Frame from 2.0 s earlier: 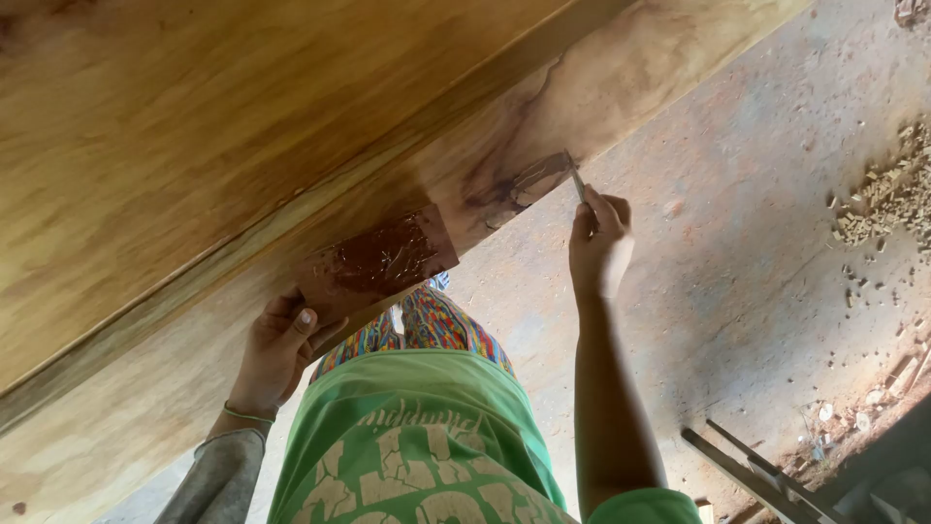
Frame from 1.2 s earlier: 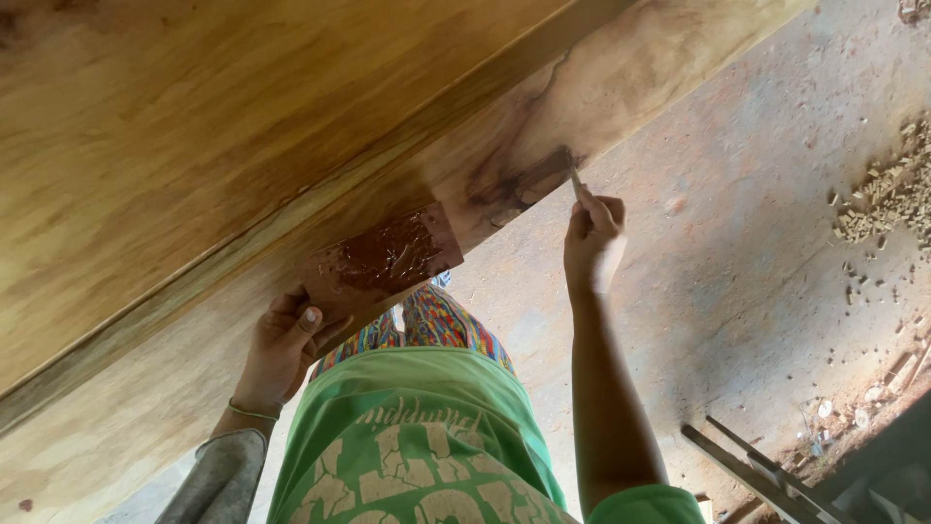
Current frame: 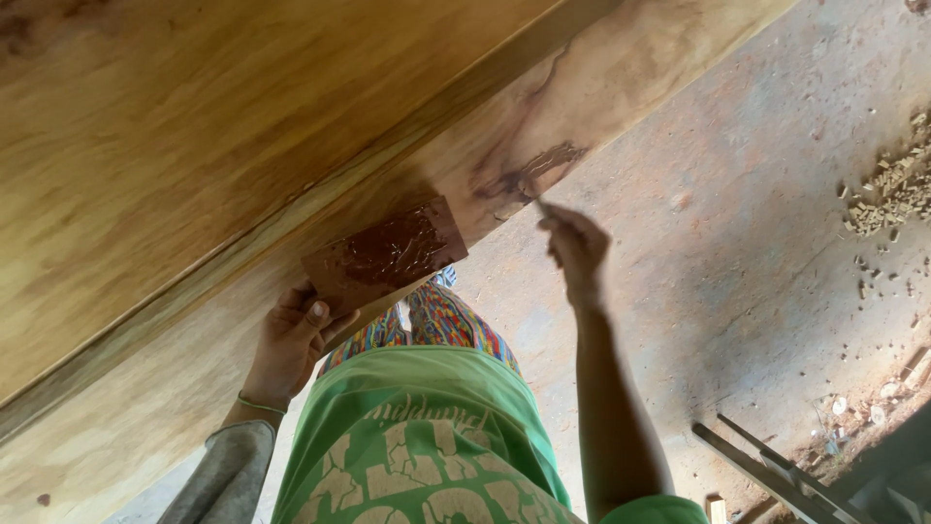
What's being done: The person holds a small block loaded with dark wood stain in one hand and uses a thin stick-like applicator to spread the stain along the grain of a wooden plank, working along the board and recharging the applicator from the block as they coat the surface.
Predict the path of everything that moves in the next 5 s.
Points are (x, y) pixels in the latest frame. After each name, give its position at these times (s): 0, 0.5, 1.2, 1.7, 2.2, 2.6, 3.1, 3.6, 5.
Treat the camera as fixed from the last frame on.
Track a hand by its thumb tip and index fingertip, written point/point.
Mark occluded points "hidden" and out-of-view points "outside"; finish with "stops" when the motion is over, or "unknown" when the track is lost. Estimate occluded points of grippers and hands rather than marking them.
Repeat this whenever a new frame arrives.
thin applicator stick: (543, 207) (449, 264) (522, 230) (585, 175) (570, 176) (583, 175) (581, 185) (567, 177) (576, 192)
right hand: (549, 219)/(545, 210) (467, 279)/(458, 270) (530, 248)/(527, 244) (591, 200)/(593, 182) (577, 200)/(575, 184) (588, 196)/(587, 182) (586, 196)/(582, 183) (579, 196)/(575, 180) (585, 214)/(580, 201)

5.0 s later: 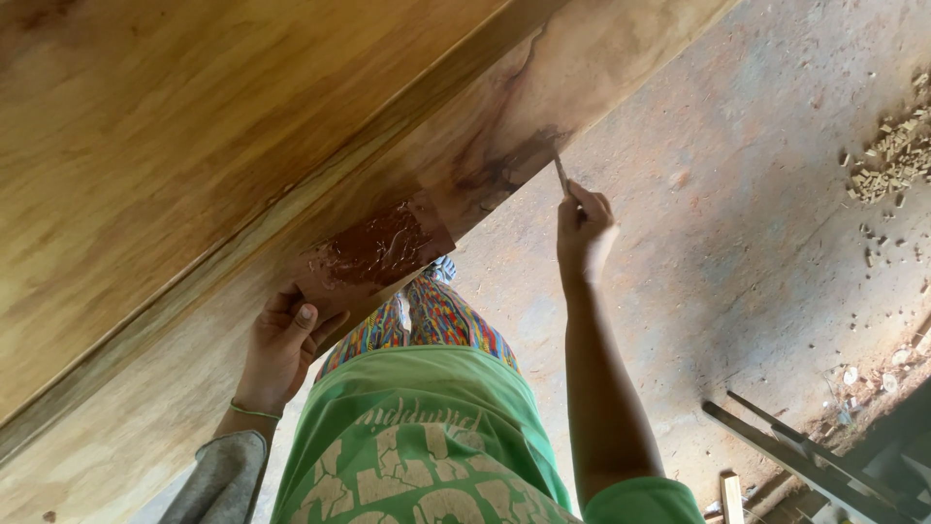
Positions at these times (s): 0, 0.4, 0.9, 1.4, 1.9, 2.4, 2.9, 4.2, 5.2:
thin applicator stick: (563, 176) (537, 192) (522, 201) (529, 198) (525, 190) (521, 196) (524, 197) (527, 193) (543, 224)
right hand: (573, 199)/(568, 186) (549, 213)/(544, 196) (537, 219)/(530, 206) (547, 217)/(536, 203) (546, 211)/(533, 199) (540, 215)/(530, 204) (538, 224)/(533, 210) (531, 208)/(532, 200) (547, 241)/(549, 237)

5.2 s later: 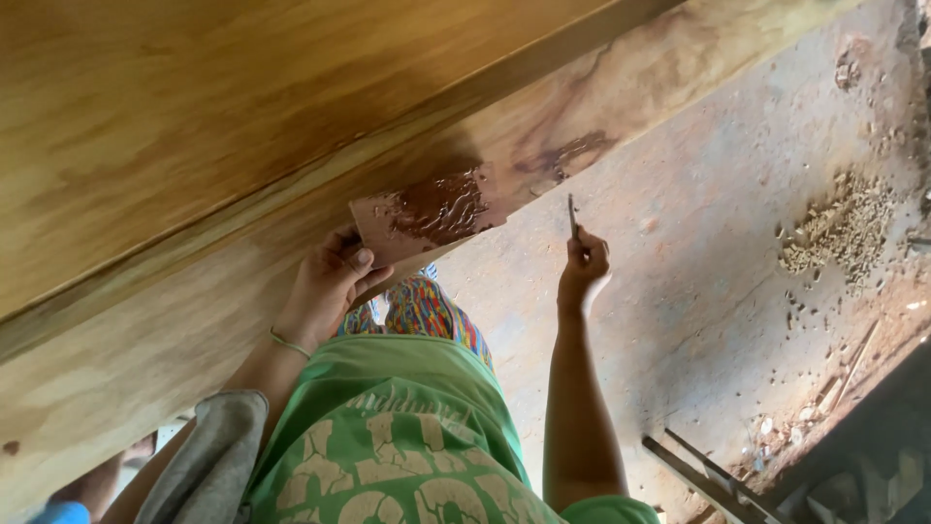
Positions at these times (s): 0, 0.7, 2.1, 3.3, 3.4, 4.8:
thin applicator stick: (573, 220) (576, 192) (552, 201) (549, 212) stops
right hand: (573, 236)/(577, 232) (583, 209)/(578, 203) (560, 212)/(557, 211) (561, 234)/(560, 222) stops

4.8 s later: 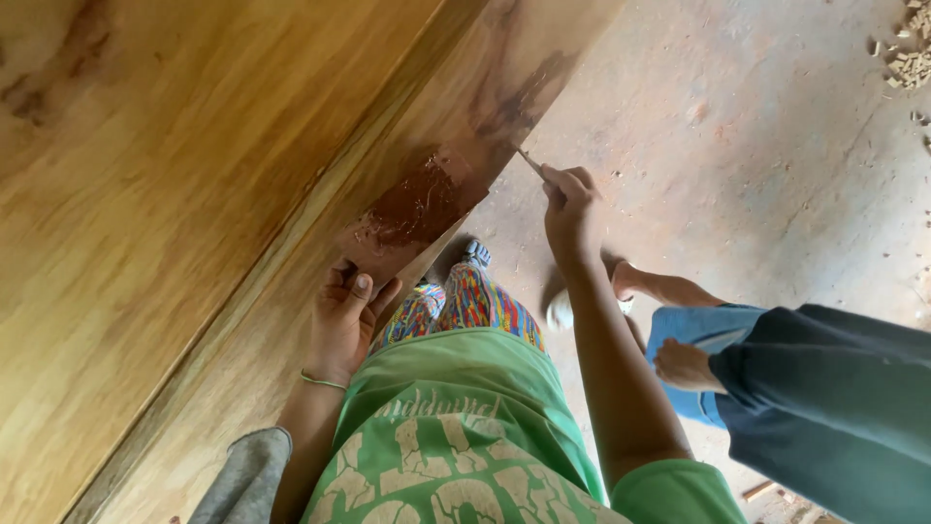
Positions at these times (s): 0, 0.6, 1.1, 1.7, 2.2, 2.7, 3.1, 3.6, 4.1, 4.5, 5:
thin applicator stick: (532, 164) (540, 161) (528, 161) (538, 171) (529, 156) (534, 170) (544, 144) (537, 155) (542, 165) (528, 155) (509, 176)
right hand: (545, 183)/(542, 173) (552, 178)/(549, 170) (539, 179)/(539, 174) (545, 190)/(541, 184) (537, 175)/(531, 167) (539, 185)/(545, 179) (559, 156)/(556, 157) (545, 181)/(545, 173) (557, 181)/(552, 180) (532, 172)/(531, 163) (506, 182)/(513, 181)

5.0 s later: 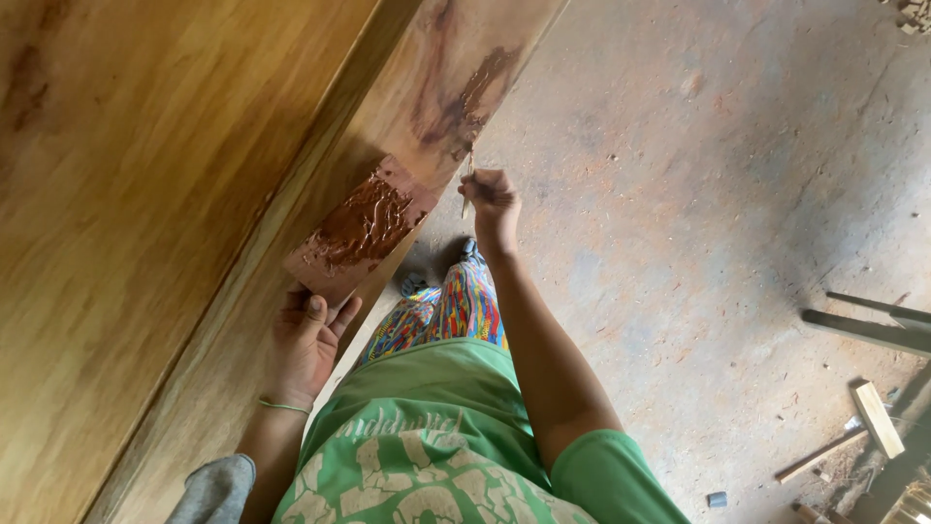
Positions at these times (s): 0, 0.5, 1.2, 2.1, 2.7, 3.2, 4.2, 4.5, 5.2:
thin applicator stick: (468, 178) (477, 177) (483, 140) (492, 161) (426, 226) (403, 245) (498, 135) stops
right hand: (467, 183)/(472, 182) (476, 184)/(481, 176) (469, 160)/(478, 160) (511, 175)/(505, 177) (439, 235)/(435, 228) (423, 259)/(416, 252) (515, 152)/(512, 141) (510, 157)/(505, 150) (509, 150)/(504, 144)

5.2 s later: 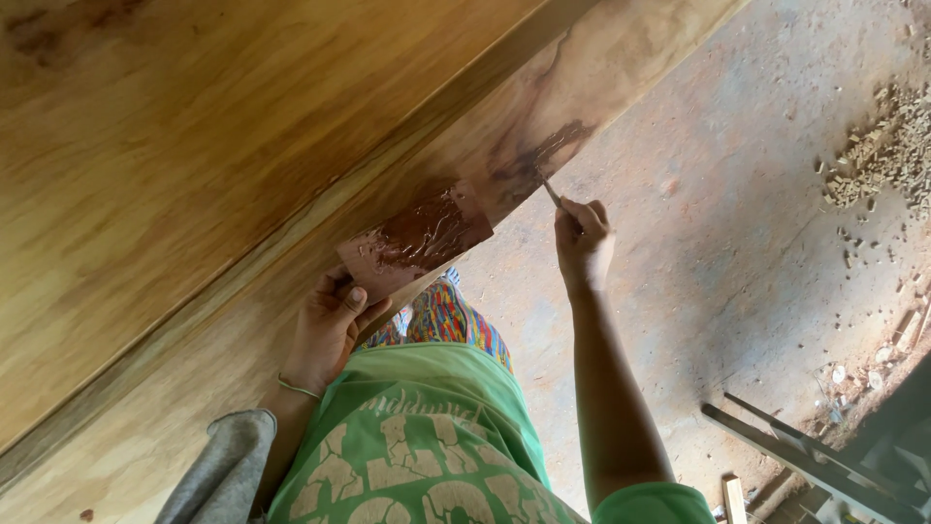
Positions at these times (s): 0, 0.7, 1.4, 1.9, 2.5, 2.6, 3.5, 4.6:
thin applicator stick: (553, 194) (562, 196) (561, 183) (545, 190) (550, 188) (547, 190) (538, 206) (475, 252)
right hand: (563, 209)/(560, 203) (572, 212)/(569, 206) (573, 204)/(569, 197) (557, 206)/(551, 201) (560, 204)/(555, 199) (558, 207)/(550, 202) (539, 212)/(535, 206) (483, 266)/(483, 258)

